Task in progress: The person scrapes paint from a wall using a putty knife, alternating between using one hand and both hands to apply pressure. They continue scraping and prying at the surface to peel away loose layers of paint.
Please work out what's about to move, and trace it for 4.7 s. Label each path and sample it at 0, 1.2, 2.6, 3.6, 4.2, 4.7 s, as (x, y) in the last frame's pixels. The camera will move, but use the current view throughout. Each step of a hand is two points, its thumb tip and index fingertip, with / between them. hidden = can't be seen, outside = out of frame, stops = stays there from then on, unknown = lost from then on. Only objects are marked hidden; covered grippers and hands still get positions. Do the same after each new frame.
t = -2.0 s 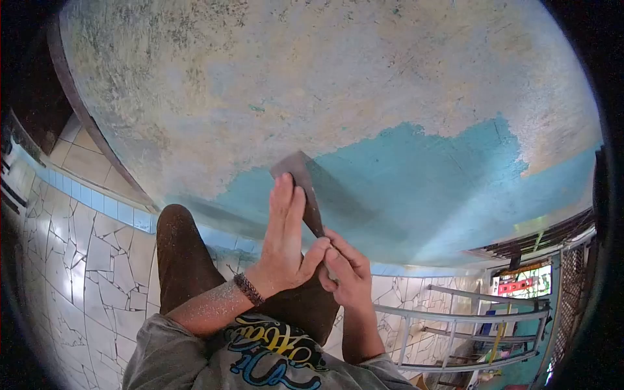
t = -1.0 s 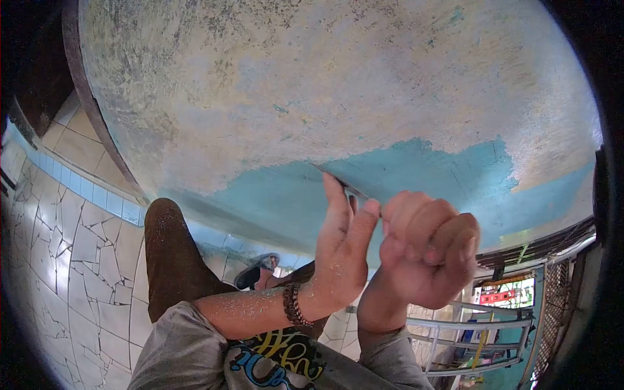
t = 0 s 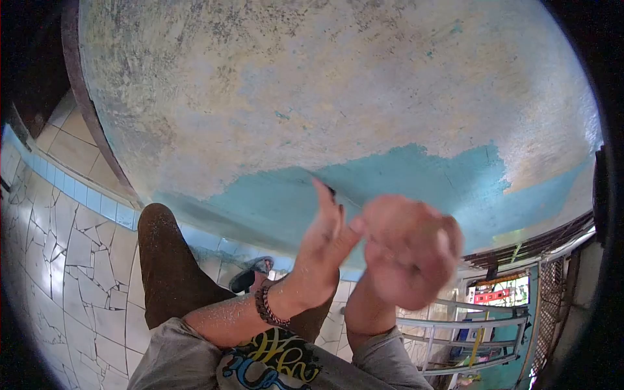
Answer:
putty knife with wooden handle: (333, 194) (333, 191) (332, 198) (334, 207) (318, 209) (302, 210)
left hand: (361, 250)/(334, 172) (365, 249)/(316, 181) (362, 249)/(317, 182) (353, 243)/(311, 182) (342, 245)/(302, 188) (327, 241)/(299, 193)
right hand: (450, 234)/(416, 254) (443, 259)/(414, 271) (436, 262)/(405, 274) (407, 237)/(380, 254) (359, 227)/(354, 237) (353, 216)/(347, 237)

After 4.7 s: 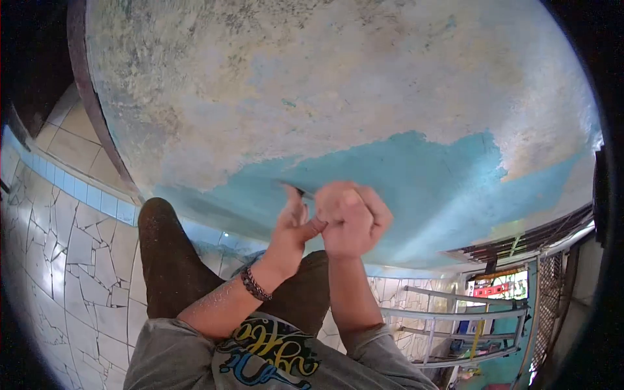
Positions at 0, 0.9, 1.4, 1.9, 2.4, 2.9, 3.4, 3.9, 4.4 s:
putty knife with wooden handle: (307, 195) (360, 198) (329, 190) (313, 186) (330, 202) (352, 193) (361, 197) (355, 204) (326, 199)
left hand: (331, 225)/(303, 181) (374, 229)/(323, 169) (358, 229)/(312, 171) (347, 232)/(301, 172) (342, 218)/(288, 176) (370, 218)/(314, 170) (366, 223)/(313, 165) (362, 225)/(311, 169) (333, 210)/(297, 173)
right hand: (358, 197)/(351, 219) (436, 235)/(408, 244) (401, 215)/(379, 232) (396, 233)/(372, 244) (360, 219)/(360, 207) (382, 216)/(380, 200) (381, 220)/(377, 203) (381, 229)/(376, 213) (355, 222)/(352, 211)

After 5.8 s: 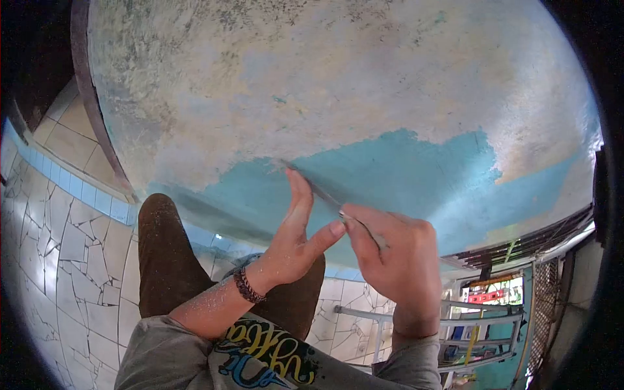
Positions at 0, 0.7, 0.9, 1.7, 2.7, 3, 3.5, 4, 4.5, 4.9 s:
putty knife with wooden handle: (334, 205) (332, 212) (334, 213) (316, 225) (307, 227) (309, 228) (298, 226) (288, 219) (300, 221) (298, 218)
left hand: (343, 229)/(299, 173) (341, 228)/(295, 173) (347, 234)/(295, 177) (334, 239)/(289, 176) (326, 239)/(286, 181) (325, 241)/(289, 182) (316, 241)/(282, 181) (308, 236)/(270, 175) (318, 237)/(284, 180) (317, 235)/(283, 176)
right hand: (360, 227)/(357, 215) (353, 233)/(350, 220) (356, 230)/(353, 218) (329, 251)/(329, 228) (317, 251)/(312, 231) (316, 249)/(311, 230) (306, 252)/(302, 232) (298, 244)/(294, 225) (308, 244)/(306, 225) (308, 247)/(303, 228)

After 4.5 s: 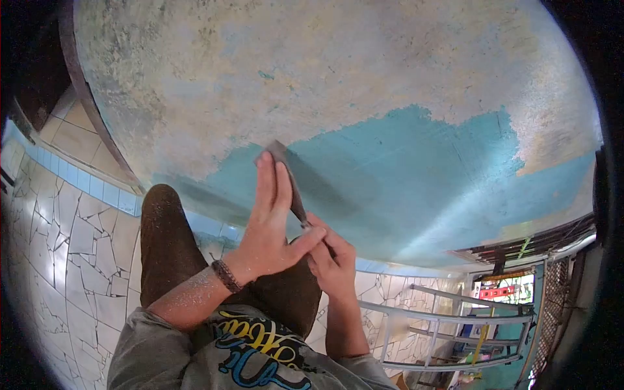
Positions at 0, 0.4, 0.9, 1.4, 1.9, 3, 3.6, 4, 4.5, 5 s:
putty knife with wooden handle: (299, 212) (297, 209) (297, 209) (304, 217) (287, 210) (283, 208) (266, 202) (272, 208) (266, 205) (255, 200)
left hand: (319, 230)/(280, 166) (316, 228)/(279, 162) (318, 231)/(276, 169) (315, 234)/(277, 168) (307, 229)/(267, 163) (298, 222)/(254, 159) (287, 217)/(244, 151) (290, 225)/(252, 159) unknown
right hand: (309, 237)/(307, 216) (309, 240)/(304, 219) (308, 237)/(307, 215) (311, 243)/(308, 221) (301, 239)/(300, 214) (290, 235)/(289, 212) (276, 234)/(272, 211) (279, 237)/(277, 215) (276, 235)/(274, 211) (267, 229)/(264, 204)

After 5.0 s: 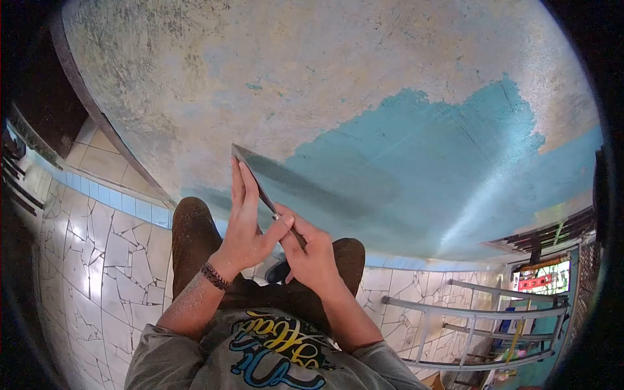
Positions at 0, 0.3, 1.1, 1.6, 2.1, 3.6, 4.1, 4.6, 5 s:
putty knife with wooden handle: (269, 205) (311, 215) (314, 221) (293, 216) (312, 219) (304, 219) (287, 217) (307, 219) (288, 213)
left hand: (288, 217)/(242, 164) (330, 228)/(285, 174) (333, 239)/(288, 178) (313, 231)/(269, 173) (330, 237)/(286, 181) (320, 236)/(277, 181) (307, 232)/(263, 178) (325, 234)/(282, 178) (308, 228)/(261, 171)
right hand: (283, 232)/(280, 209) (324, 238)/(321, 220) (324, 246)/(319, 228) (304, 241)/(304, 219) (320, 242)/(317, 223) (316, 240)/(315, 225) (300, 241)/(297, 229) (317, 242)/(316, 224) (303, 238)/(301, 221)

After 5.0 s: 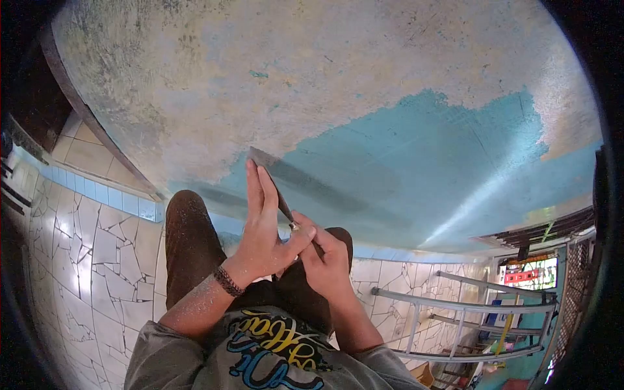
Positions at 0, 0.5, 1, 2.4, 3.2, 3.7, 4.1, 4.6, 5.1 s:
putty knife with wooden handle: (287, 212) (298, 216) (304, 221) (294, 214) (279, 217) (287, 215) (283, 216) (292, 218) (277, 214)
left hand: (308, 228)/(257, 166) (320, 234)/(272, 169) (322, 240)/(283, 174) (315, 234)/(266, 172) unknown
right hand: (302, 238)/(299, 219) (308, 241)/(305, 221) (317, 247)/(315, 226) (306, 239)/(303, 214) (292, 244)/(289, 219) (300, 242)/(298, 216) (297, 242)/(294, 215) (302, 242)/(300, 219) (295, 239)/(293, 217)

